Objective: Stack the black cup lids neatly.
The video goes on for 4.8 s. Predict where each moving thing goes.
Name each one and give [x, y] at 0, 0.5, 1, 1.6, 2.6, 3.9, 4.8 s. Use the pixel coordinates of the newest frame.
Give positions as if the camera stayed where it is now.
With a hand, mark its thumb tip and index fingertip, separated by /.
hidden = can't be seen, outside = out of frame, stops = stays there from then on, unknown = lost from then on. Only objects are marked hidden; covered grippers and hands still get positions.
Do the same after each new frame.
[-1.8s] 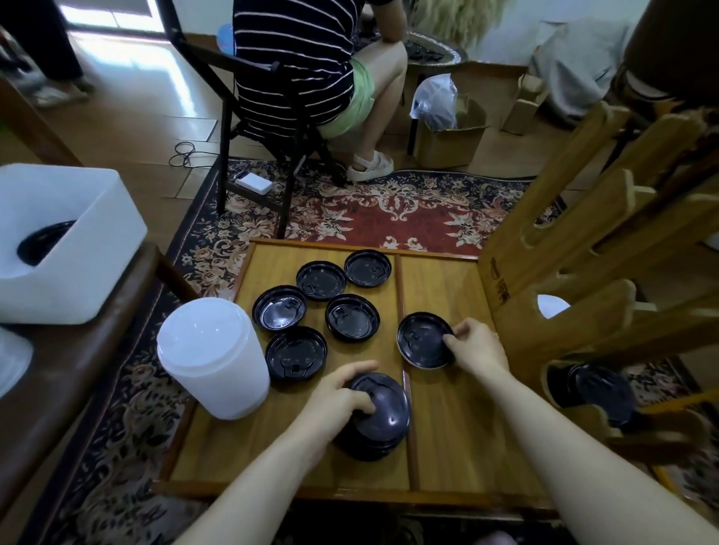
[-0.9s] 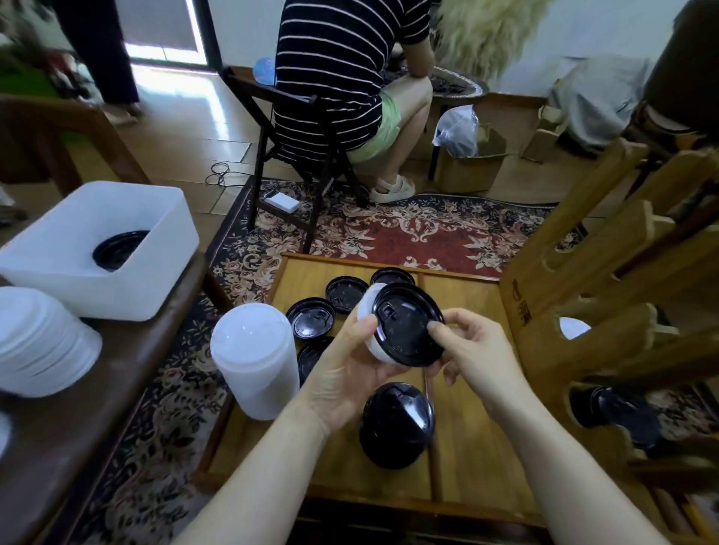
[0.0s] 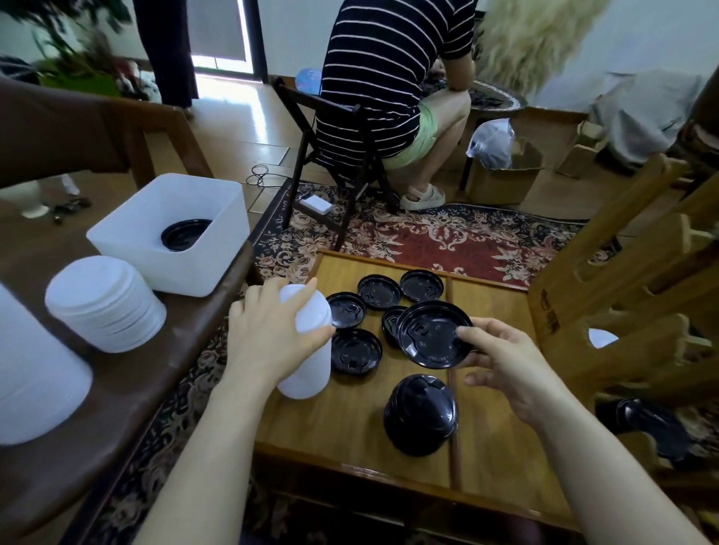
black cup lid: [434, 334] [443, 340] [439, 361] [421, 401] [417, 384] [429, 389] hidden
black cup lid: [355, 351] [355, 351] [355, 351] [355, 351] [355, 351] [374, 340] [392, 328]
black cup lid: [391, 325] [391, 325] [391, 325] [391, 325] [391, 325] [438, 324] [434, 381]
left hand: [336, 320]/[312, 274] [416, 378]/[429, 325] [435, 357]/[425, 329] [408, 384]/[395, 376] [415, 382]/[406, 381] [384, 351]/[382, 346] [371, 327]/[374, 319]
right hand: [455, 329]/[451, 323] [462, 339]/[454, 326] [455, 361]/[454, 343] [438, 396]/[444, 385] [423, 382]/[429, 384] [441, 351]/[454, 344] [445, 371]/[449, 366]

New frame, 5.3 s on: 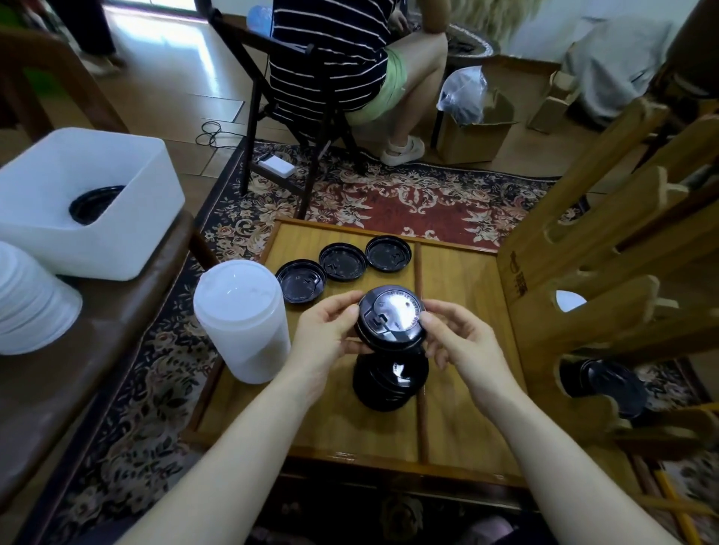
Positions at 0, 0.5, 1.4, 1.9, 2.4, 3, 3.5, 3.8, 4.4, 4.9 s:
black cup lid: [391, 317] [397, 357] [399, 355] [398, 358] [398, 358] [398, 358] [398, 358] hidden hidden hidden
black cup lid: [395, 309] [395, 309] [393, 307] [408, 287] [361, 298] [367, 299] [376, 307] [377, 335] [383, 343] [386, 356]
black cup lid: [388, 253] [388, 253] [388, 253] [388, 253] [388, 253] [393, 265] [430, 272] [474, 295] [442, 333] [424, 332]
left hand: [355, 308]/[364, 295] [388, 339]/[377, 329] [388, 338]/[386, 308] [379, 320]/[374, 294] [349, 300]/[334, 270] [355, 300]/[341, 270] [362, 300]/[354, 273] [367, 316]/[365, 291] [372, 320]/[361, 297] [378, 333]/[371, 317]
right hand: [423, 314]/[418, 306] [417, 347]/[421, 339] [408, 328]/[402, 303] [427, 294]/[423, 295] [393, 279]/[386, 277] [404, 286]/[400, 277] [438, 262]/[437, 275] [506, 294]/[483, 289] [464, 335]/[446, 332] [442, 329]/[436, 335]

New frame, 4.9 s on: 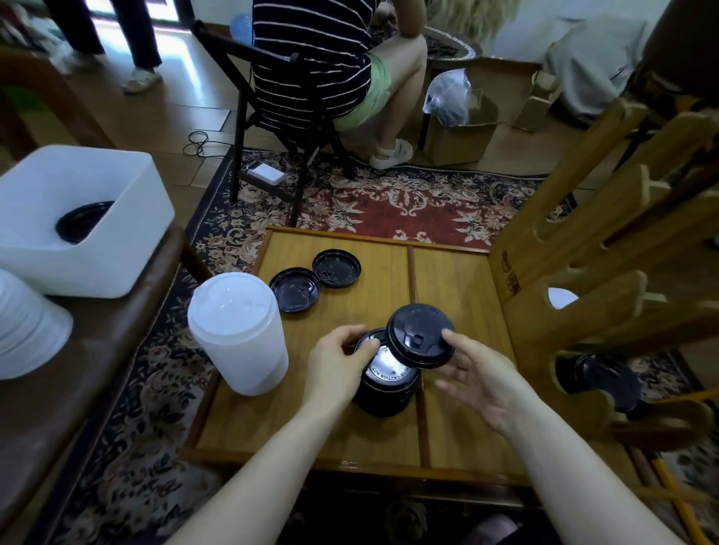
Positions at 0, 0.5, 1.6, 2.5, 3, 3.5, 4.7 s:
black cup lid: [420, 335] [403, 349] [399, 361] [399, 361] [399, 361] hidden hidden
black cup lid: [336, 269] [336, 269] [336, 269] [387, 272] [445, 268] [410, 349] hidden
black cup lid: [294, 290] [294, 290] [294, 290] [342, 294] [364, 285] [368, 315] [391, 356]
left hand: [375, 338]/[367, 323] [363, 320]/[378, 326] [354, 304]/[337, 283] [343, 296]/[347, 276] [351, 281]/[343, 255] [344, 313]/[339, 294] [372, 347]/[372, 332]
right hand: [438, 332]/[432, 338] [429, 342]/[422, 330] [418, 304]/[413, 279] [393, 289]/[388, 274] [470, 270]/[460, 273] [435, 329]/[430, 333] [414, 350]/[412, 345]

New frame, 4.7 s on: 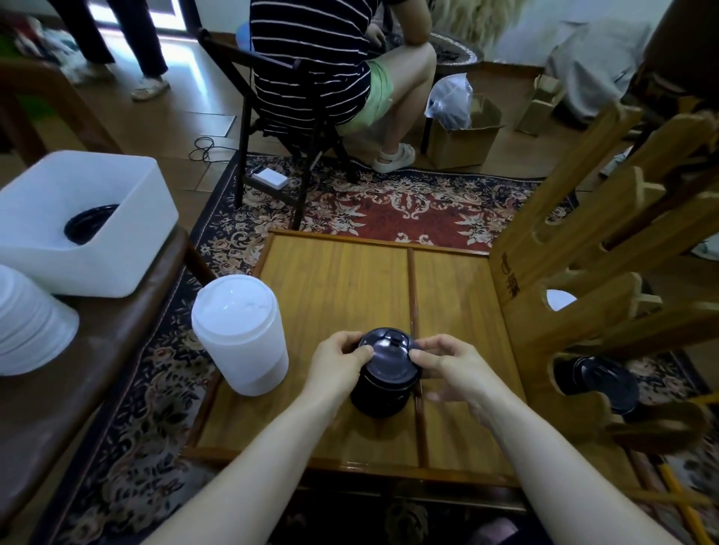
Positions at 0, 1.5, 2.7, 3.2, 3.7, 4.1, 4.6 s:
black cup lid: [90, 224] [90, 224] [90, 224] [94, 225] [63, 135] [286, 206] [393, 328]
stack of black cup lids: [384, 379] [387, 373] [389, 359] stops
left hand: [369, 347]/[370, 332] [389, 398]/[379, 337] [136, 279]/[101, 236] [115, 283]/[100, 248] [79, 229]/[62, 200] [251, 219]/[234, 182] [371, 327]/[357, 308]
right hand: [411, 350]/[410, 345] [395, 373]/[402, 331] [105, 184]/[88, 164] [110, 251]/[105, 233] [77, 140]/[89, 149] [329, 211]/[307, 196] [415, 333]/[415, 315]

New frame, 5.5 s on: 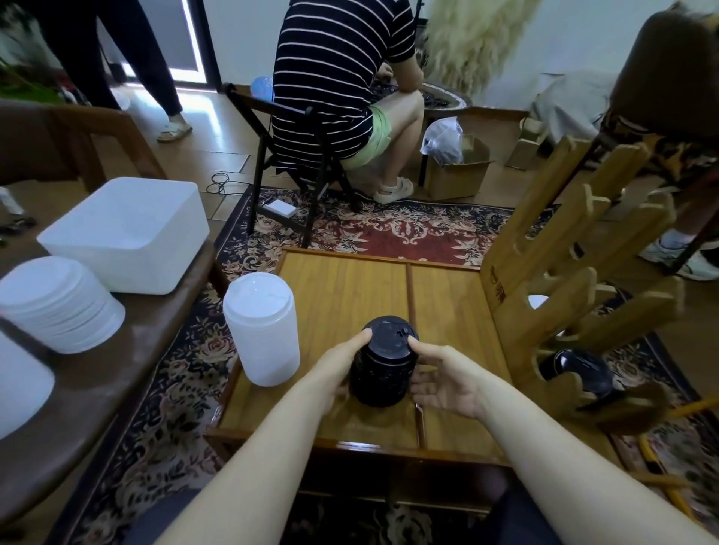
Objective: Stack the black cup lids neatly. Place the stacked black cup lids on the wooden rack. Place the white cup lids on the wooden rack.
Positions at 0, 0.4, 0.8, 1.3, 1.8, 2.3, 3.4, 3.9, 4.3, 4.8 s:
stack of black cup lids: [384, 363] [394, 337] [466, 316] [588, 330] [620, 346] [587, 353] [578, 360] [578, 357] [587, 360] [590, 359]
left hand: [373, 327]/[364, 343] [378, 311]/[388, 324] [455, 292]/[454, 301] [595, 312]/[560, 304] [665, 331]/[609, 313] [614, 336]/[574, 326] [612, 351]/[584, 329] [615, 355]/[578, 321] [600, 354]/[578, 311] [495, 318]/[484, 265]
right hand: [402, 344]/[403, 363] [419, 314]/[408, 322] [516, 298]/[494, 293] [676, 330]/[644, 302] outside/[695, 316] [664, 344]/[642, 326] [658, 352]/[645, 348] [663, 346]/[650, 337] [673, 344]/[671, 325] [540, 323]/[546, 291]

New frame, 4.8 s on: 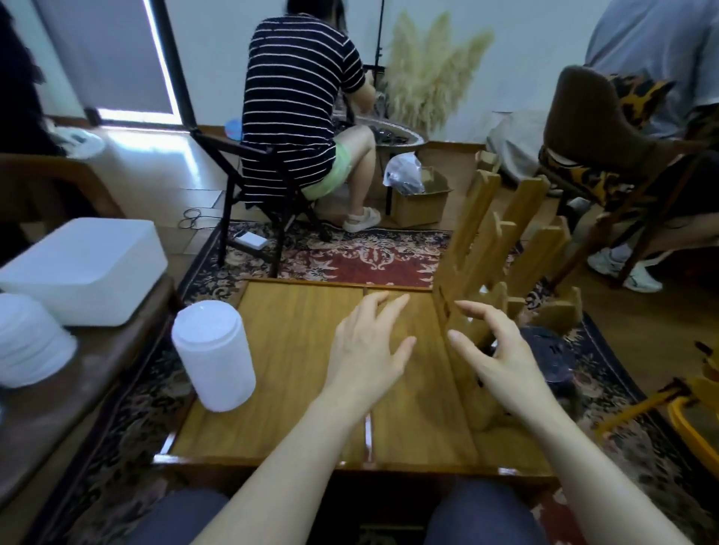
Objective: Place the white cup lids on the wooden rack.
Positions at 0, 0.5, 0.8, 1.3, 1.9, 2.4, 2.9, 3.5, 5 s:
stack of white cup lids: [215, 355] [215, 355] [215, 355] [218, 353] [214, 343] [238, 317] [307, 292] [539, 227] [514, 297]
left hand: [413, 330]/[403, 284] [201, 320]/[188, 293] [176, 320]/[165, 311] [189, 318]/[198, 320] [185, 313]/[200, 318] [198, 289]/[213, 298] [277, 279]/[262, 250] [547, 204]/[518, 183] [521, 274]/[504, 265]
right hand: [449, 332]/[453, 304] [288, 341]/[297, 307] [231, 324]/[245, 309] [219, 324]/[228, 325] [212, 319]/[219, 328] [241, 295]/[245, 304] [321, 284]/[334, 253] [597, 203]/[584, 181] [542, 290]/[532, 273]

